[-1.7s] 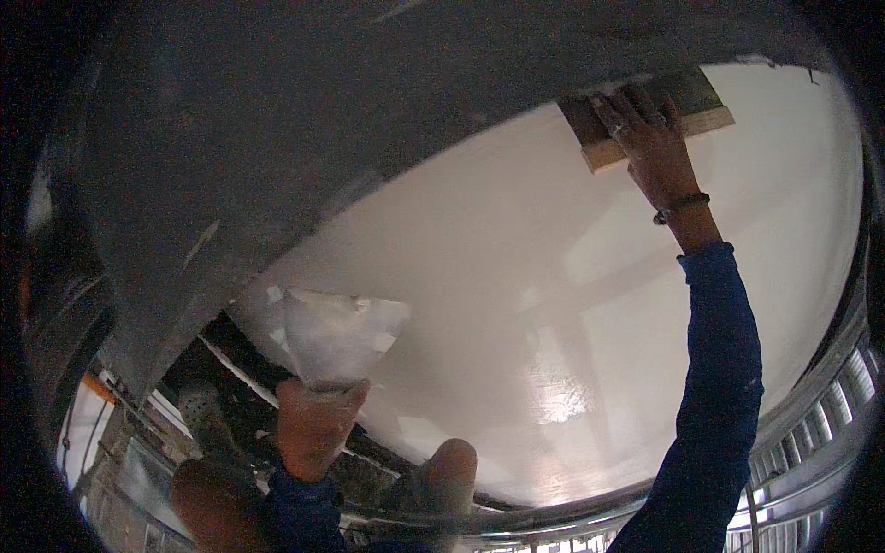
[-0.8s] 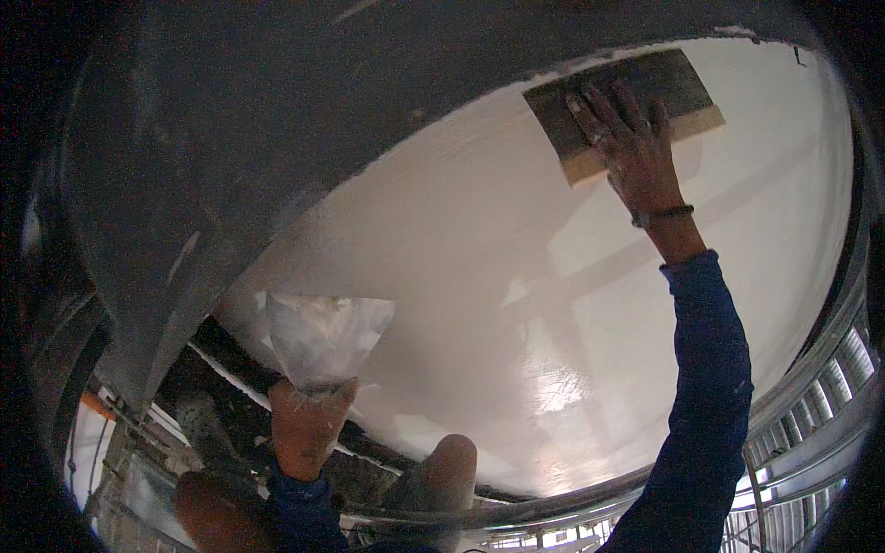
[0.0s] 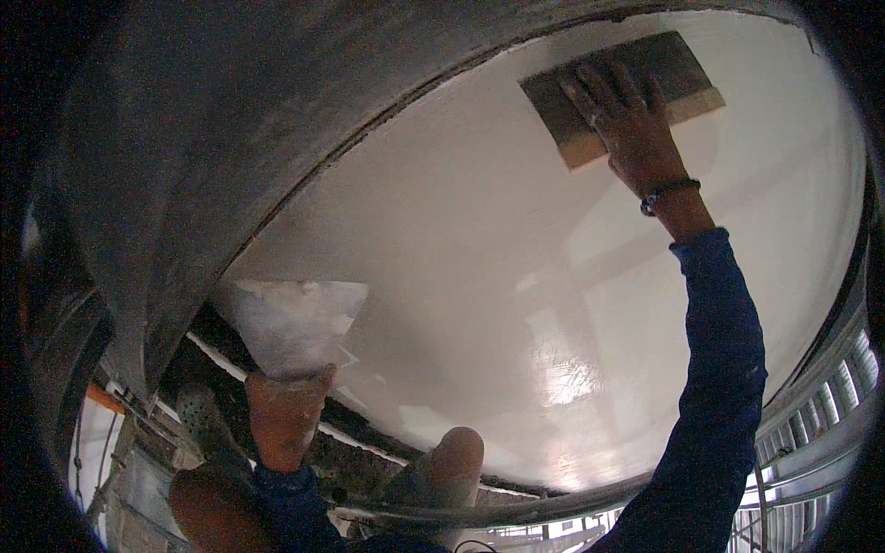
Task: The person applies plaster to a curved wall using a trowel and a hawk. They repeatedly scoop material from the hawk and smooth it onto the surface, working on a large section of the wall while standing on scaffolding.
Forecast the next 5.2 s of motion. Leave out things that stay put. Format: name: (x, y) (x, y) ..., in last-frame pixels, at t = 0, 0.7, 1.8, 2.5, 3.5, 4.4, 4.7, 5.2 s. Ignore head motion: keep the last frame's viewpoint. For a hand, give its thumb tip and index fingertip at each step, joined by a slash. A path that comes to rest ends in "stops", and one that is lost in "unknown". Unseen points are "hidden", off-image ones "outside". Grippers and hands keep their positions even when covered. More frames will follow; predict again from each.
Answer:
wide metal skimming blade with wooden grip: (622, 97) (546, 148) (591, 254) (498, 137) (452, 165) (479, 323) (488, 378) (402, 535)
putty knife with pale handle: (297, 332) (307, 339) (323, 331) (329, 332) (301, 323) (227, 350) (315, 442) (367, 495)
left hand: (331, 377)/(314, 366) (337, 393)/(336, 382) (337, 386)/(334, 381) (339, 386)/(336, 385) (314, 374)/(307, 377) (283, 404)/(262, 395) (368, 508)/(315, 450) (365, 543)/(337, 500)
right hand: (612, 129)/(574, 80) (513, 198)/(474, 160) (558, 289)/(538, 259) (454, 174)/(423, 141) (401, 202)/(371, 172) (536, 381)/(517, 342) (504, 433)/(509, 405) (366, 510)/(365, 477)

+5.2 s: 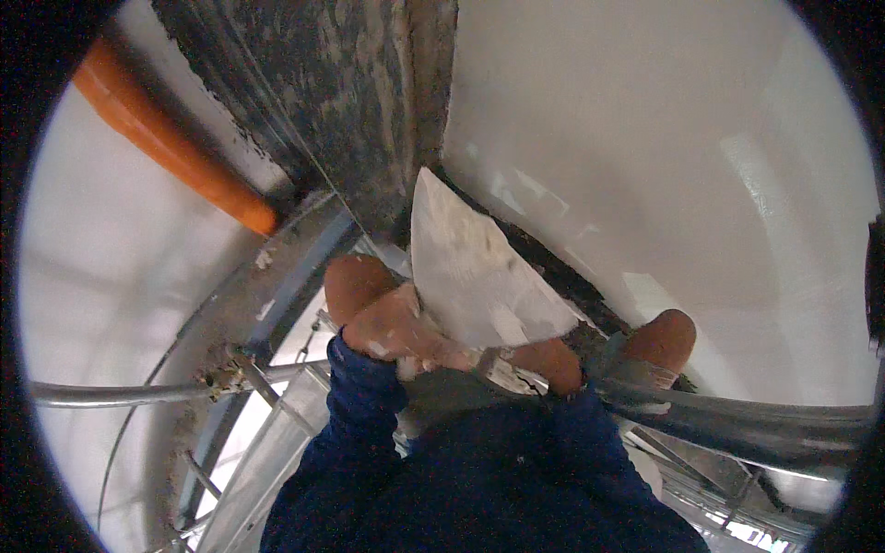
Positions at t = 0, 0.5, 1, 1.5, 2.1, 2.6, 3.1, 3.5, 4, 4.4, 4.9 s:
wide metal skimming blade with wooden grip: (519, 371) (630, 410) (682, 509) (652, 495) (662, 519) (515, 540) (512, 530) stops
putty knife with pale handle: (477, 283) (529, 130) (732, 307) (758, 297) (723, 256) (772, 318) (772, 325) (763, 334) (757, 383) (763, 386) (721, 329)
left hand: (447, 329)/(448, 281) (516, 211)/(555, 190) (701, 366)/(731, 328) (722, 356)/(731, 339) (715, 273)/(708, 285) (749, 339)/(750, 333) (747, 355)/(743, 340) (736, 359)/(735, 348) (737, 392)/(729, 408) (725, 401)/(720, 412) (678, 361)/(678, 364)
right hand: (487, 317)/(496, 278) (598, 442)/(605, 383) (690, 480)/(704, 458) (648, 514)/(652, 503) (652, 544)/(652, 537) (512, 545)/(514, 537) outside/(500, 552) (398, 511)/(398, 502) (417, 492)/(413, 476) (481, 484)/(486, 471) (466, 460)/(464, 453)

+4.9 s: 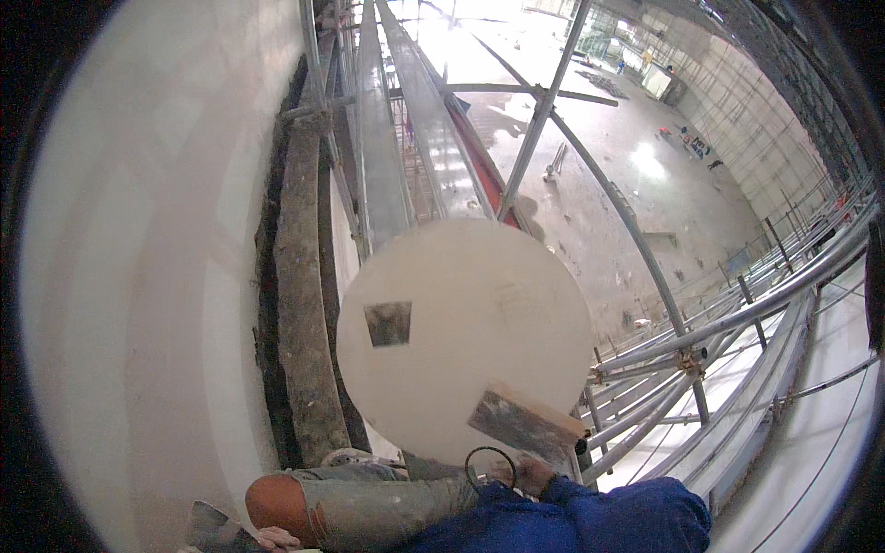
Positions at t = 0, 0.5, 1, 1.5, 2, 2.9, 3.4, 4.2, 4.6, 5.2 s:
wide metal skimming blade with wooden grip: (527, 424) (527, 424) (434, 348) (455, 305) (478, 200) (481, 224) (477, 239) (487, 222) (513, 231) (526, 263)
putty knife with pale handle: (224, 534) outside outside (219, 550) (203, 534) (206, 534) (208, 542) outside (208, 543) (212, 534)
large round plaster board: (465, 343) (428, 269) (417, 282) stops
left hand: (284, 532)/(291, 550) outside (278, 552)/(263, 540) (271, 546)/(257, 537) (252, 540)/(239, 529) outside/(234, 523) outside/(226, 527) outside/(235, 536) (248, 552)/(221, 517) outside/(229, 514)
right hand: (509, 470)/(504, 472) (400, 378)/(398, 367) (444, 334)/(462, 321) (458, 285)/(463, 276) (498, 201)/(490, 191) (493, 207)/(504, 193) (485, 248)/(482, 233) (500, 217)/(500, 210) (518, 223)/(518, 217) (535, 260)/(528, 260)

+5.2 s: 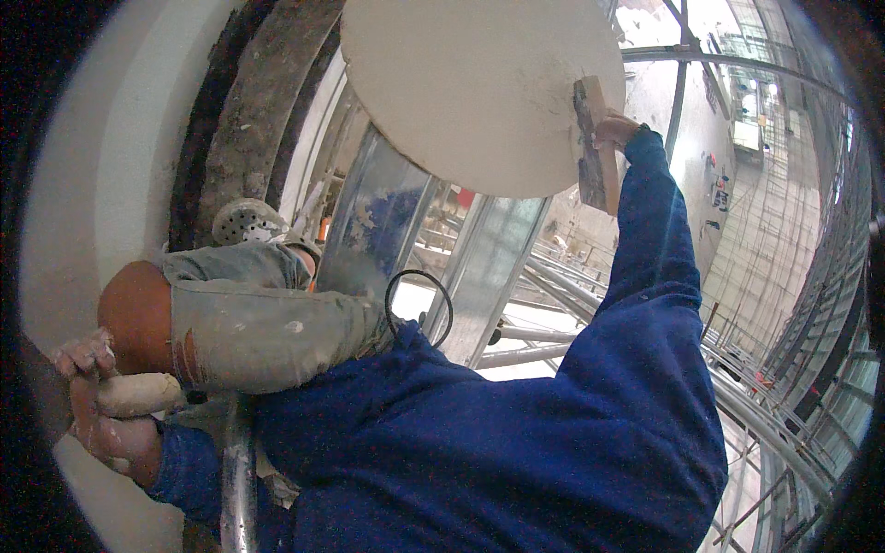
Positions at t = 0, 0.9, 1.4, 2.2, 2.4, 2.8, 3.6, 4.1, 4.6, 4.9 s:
wide metal skimming blade with wooden grip: (596, 142) (538, 61) (498, 161) (573, 83) (585, 96) (588, 103) (585, 101) (592, 105) (589, 87) (574, 114)
putty knife with pale handle: (55, 395) hidden (63, 432) (59, 415) (61, 404) (71, 410) (62, 394) (70, 411) (59, 419) (63, 359)
left hand: (104, 432)/(73, 336) (98, 417)/(84, 372) (94, 421)/(83, 385) (81, 393)/(71, 364) (108, 409)/(94, 358) (96, 390)/(101, 359) (95, 375)/(92, 345) (96, 417)/(88, 365) (86, 377)/(79, 328) (99, 343)/(94, 306)
right hand: (600, 146)/(594, 139) (518, 83)/(517, 47) (494, 169)/(488, 141) (585, 100)/(584, 94) (591, 116)/(588, 101) (600, 113)/(601, 99) (592, 101)/(593, 94) (585, 109)/(585, 96) (591, 96)/(592, 91) (604, 126)/(609, 118)

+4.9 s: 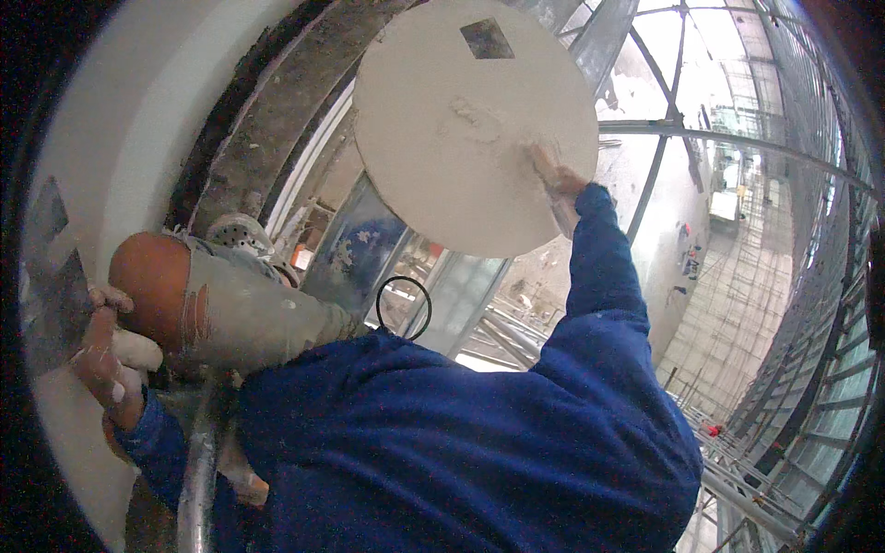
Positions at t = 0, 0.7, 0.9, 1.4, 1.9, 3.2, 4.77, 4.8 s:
wide metal skimming blade with wooden grip: (552, 185) (576, 142) (548, 133) (542, 198) (583, 166) (527, 192) (568, 195) (578, 196)
putty knife with pale handle: (62, 307) (50, 332) (69, 348) (84, 355) (71, 353) (87, 364) (93, 344) (93, 336)
left hand: (101, 306)/(101, 270) (83, 306)/(83, 277) (76, 308)/(77, 279) (83, 322)/(86, 293) (71, 321)/(77, 293) (66, 342)/(77, 313) (62, 326)/(86, 294) (60, 319)/(85, 286)
right hand: (577, 199)/(584, 192) (572, 152)/(576, 143) (562, 153)/(565, 139) (546, 203)/(546, 183) (562, 175)/(565, 153) (540, 213)/(533, 191) (566, 193)/(566, 181) (577, 194)/(578, 182)

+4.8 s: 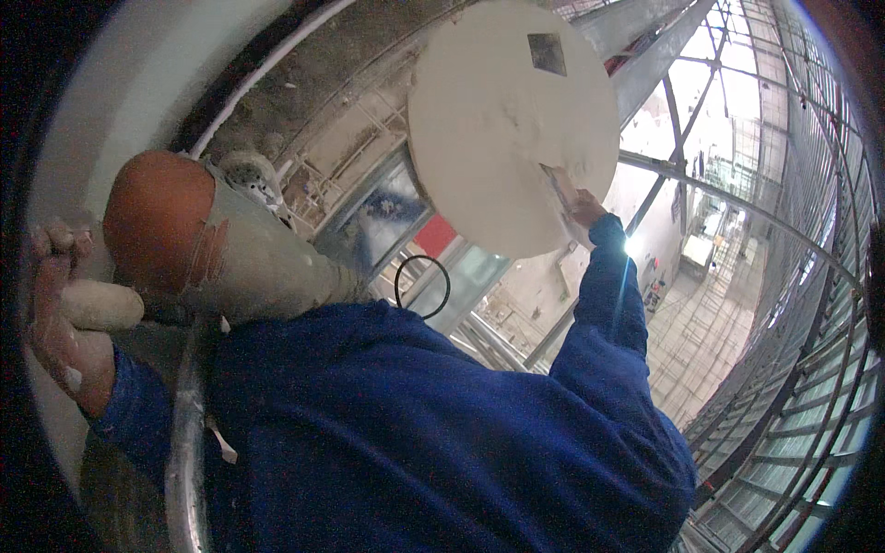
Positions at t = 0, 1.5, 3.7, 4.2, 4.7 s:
wide metal skimming blade with wooden grip: (567, 203) (524, 182) (539, 185) (532, 211) (483, 224)
putty knife with pale handle: (69, 301) (57, 312) (54, 365) (47, 332) hidden
right hand: (567, 202)/(569, 191) (530, 203)/(526, 183) (532, 214)/(539, 184) (536, 228)/(534, 204) (481, 237)/(474, 208)

